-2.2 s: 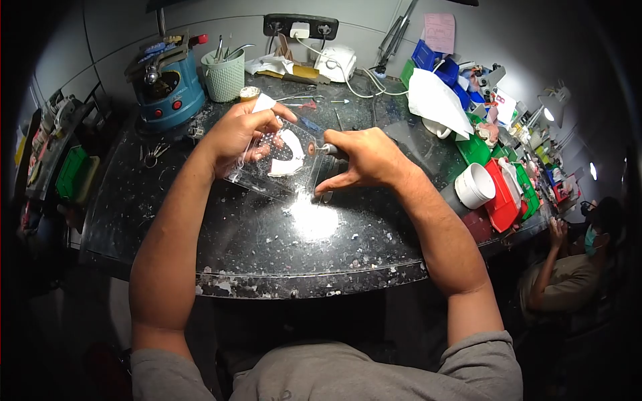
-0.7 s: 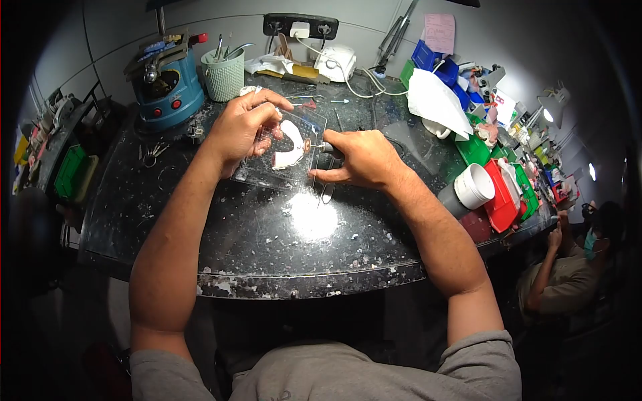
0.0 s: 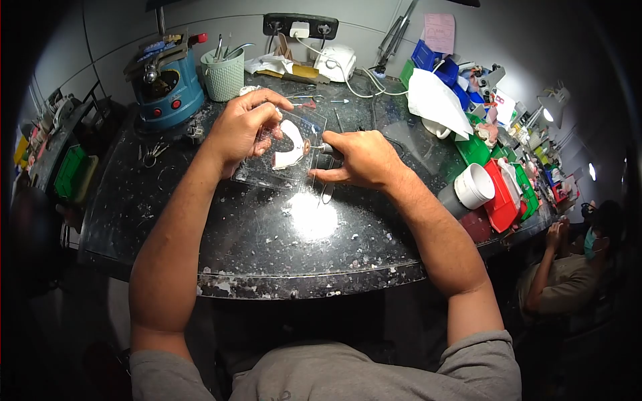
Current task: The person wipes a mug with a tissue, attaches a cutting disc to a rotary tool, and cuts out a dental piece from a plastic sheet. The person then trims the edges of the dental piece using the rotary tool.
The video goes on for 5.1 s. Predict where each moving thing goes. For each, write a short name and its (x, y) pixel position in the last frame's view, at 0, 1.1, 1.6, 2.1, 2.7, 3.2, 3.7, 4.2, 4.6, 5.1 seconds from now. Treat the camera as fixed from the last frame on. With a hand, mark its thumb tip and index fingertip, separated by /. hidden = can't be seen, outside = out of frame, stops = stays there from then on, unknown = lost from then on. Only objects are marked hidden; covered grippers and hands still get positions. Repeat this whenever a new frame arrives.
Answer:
clear plastic sheet with white dental mold: (281, 146) (289, 150) (299, 117) (281, 132) stops
rotary tool with cutting disc: (335, 150) (359, 125) (365, 111) (344, 133) (338, 138) (337, 138) stops
left hand: (275, 112)/(289, 107) (277, 112)/(293, 108) (290, 104)/(294, 73) (257, 101)/(273, 90) (264, 101)/(281, 87) stops
right hand: (314, 175)/(336, 151) (330, 132)/(338, 125) (342, 111)/(347, 119) (323, 157)/(336, 130) (312, 169)/(342, 140) (312, 168)/(340, 139) (312, 170)/(339, 141) stops

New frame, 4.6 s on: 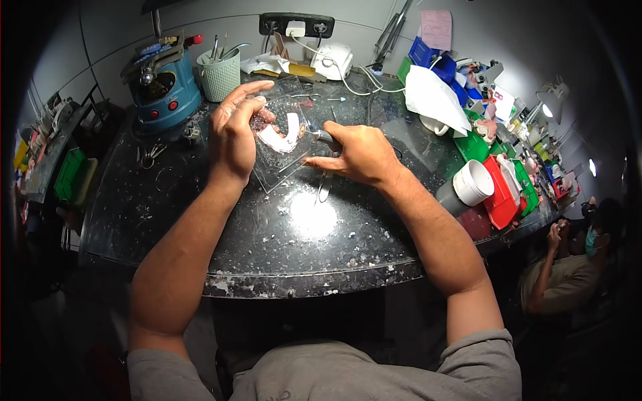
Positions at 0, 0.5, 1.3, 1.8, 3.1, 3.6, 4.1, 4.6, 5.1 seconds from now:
clear plastic sheet with white dental mold: (277, 136) (277, 136) (276, 136) (273, 139) (273, 151) stops
left hand: (256, 99)/(271, 86) (255, 99)/(272, 85) (254, 98)/(268, 84) (256, 102)/(272, 91) (265, 107)/(283, 101) stops
right hand: (308, 165)/(334, 140) (308, 164)/(333, 143) (305, 163)/(332, 147) (321, 169)/(345, 136) (317, 186)/(336, 145) stops

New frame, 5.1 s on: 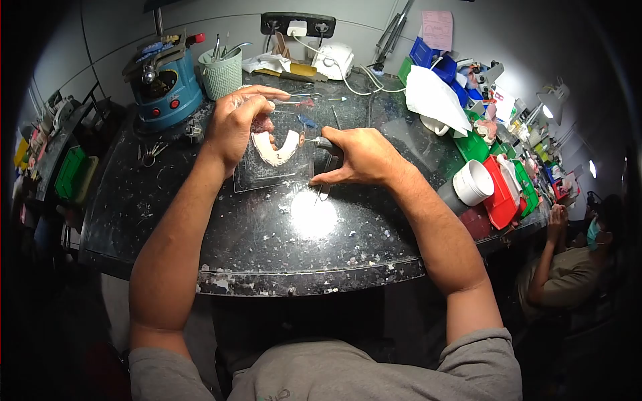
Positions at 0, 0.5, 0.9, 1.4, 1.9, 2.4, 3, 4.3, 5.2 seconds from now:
clear plastic sheet with white dental mold: (274, 149) (274, 149) (273, 148) (274, 148) (272, 139) (298, 132) (276, 116) (284, 118) (284, 119)
rotary tool with cutting disc: (331, 144) (330, 146) (329, 147) (329, 149) (345, 141) (368, 108) (339, 131) (333, 137) (331, 139)
left hand: (267, 106)/(283, 99) (266, 105)/(282, 98) (266, 105)/(283, 99) (266, 105)/(282, 98) (255, 97)/(274, 91) (259, 79)/(306, 96) (258, 92)/(268, 96) (256, 90)/(275, 95) (258, 92)/(275, 95)
right hand: (316, 181)/(335, 147) (316, 181)/(334, 148) (316, 181)/(331, 148) (315, 181)/(331, 149) (325, 181)/(337, 140) (340, 109)/(340, 119) (313, 167)/(340, 127) (309, 161)/(336, 138) (310, 162)/(335, 140)

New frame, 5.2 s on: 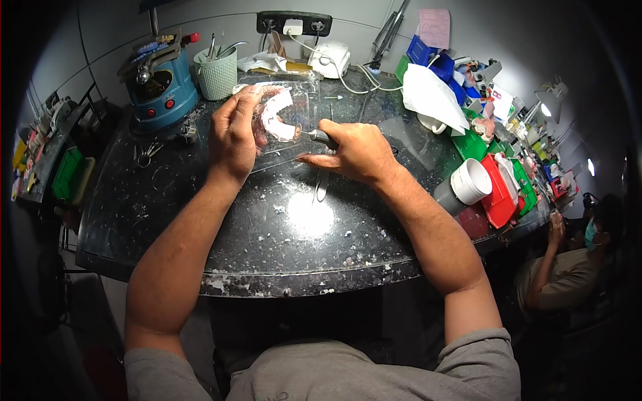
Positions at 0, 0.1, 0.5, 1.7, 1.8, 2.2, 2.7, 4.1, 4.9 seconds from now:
clear plastic sheet with white dental mold: (278, 118) (278, 119) (279, 119) (278, 120) (279, 120) (280, 120) (281, 121) (336, 108) (328, 115)
rotary tool with cutting disc: (326, 138) (326, 139) hidden (325, 141) (325, 141) (326, 142) (326, 142) (395, 111) (389, 116)
left hand: (251, 91)/(269, 94) (251, 91)/(268, 94) (252, 91)/(269, 96) (252, 91)/(271, 100) (252, 91)/(271, 100) (253, 91)/(273, 100) (253, 92)/(272, 100) outside outside

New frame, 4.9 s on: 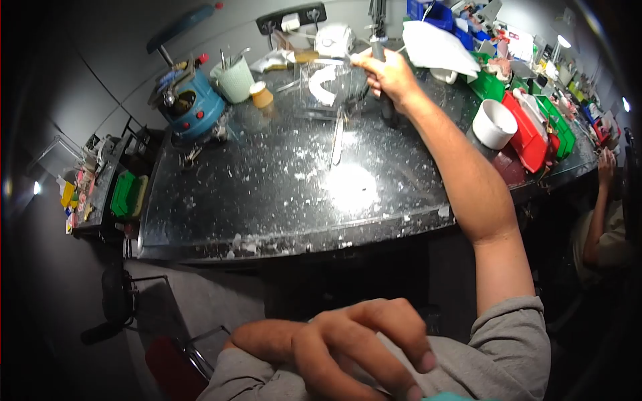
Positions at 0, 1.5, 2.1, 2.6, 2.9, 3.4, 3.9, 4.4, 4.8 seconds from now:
clear plastic sheet with white dental mold: (325, 88) (325, 100) (314, 66) (287, 104) (285, 111) (285, 112) (286, 114) stops
rotary tool with cutting disc: (382, 74) (385, 105) (371, 95) (352, 66) (318, 112) (319, 112) (318, 114) stops
left hand: outside (351, 394)/(383, 360) (161, 98)/(170, 76) (261, 98)/(273, 116) (256, 97)/(269, 118) stops
right hand: (356, 60)/(355, 65) (356, 54)/(353, 62) (356, 57)/(358, 62) (318, 76)/(347, 68) (302, 152)/(316, 110) (303, 151)/(317, 110) (303, 154)/(318, 113) (305, 155)/(323, 116) (305, 156)/(322, 118)

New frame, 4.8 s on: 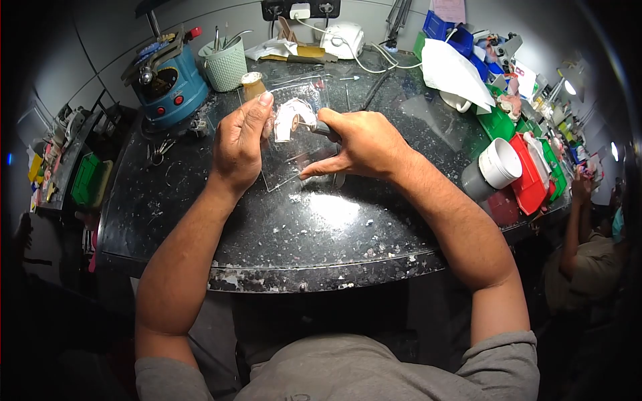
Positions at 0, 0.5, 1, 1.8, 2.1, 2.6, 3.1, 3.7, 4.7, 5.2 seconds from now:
clear plastic sheet with white dental mold: (294, 126) (294, 126) (294, 127) (294, 127) (294, 127) (293, 126) (285, 140) stops
right hand: (307, 175)/(332, 131) (307, 177)/(331, 132) (306, 176)/(330, 134) (307, 177)/(330, 135) (306, 176)/(330, 136) (306, 177)/(328, 135) (322, 177)/(340, 131) (320, 178)/(341, 134) (320, 180)/(342, 138) (319, 183)/(343, 142)

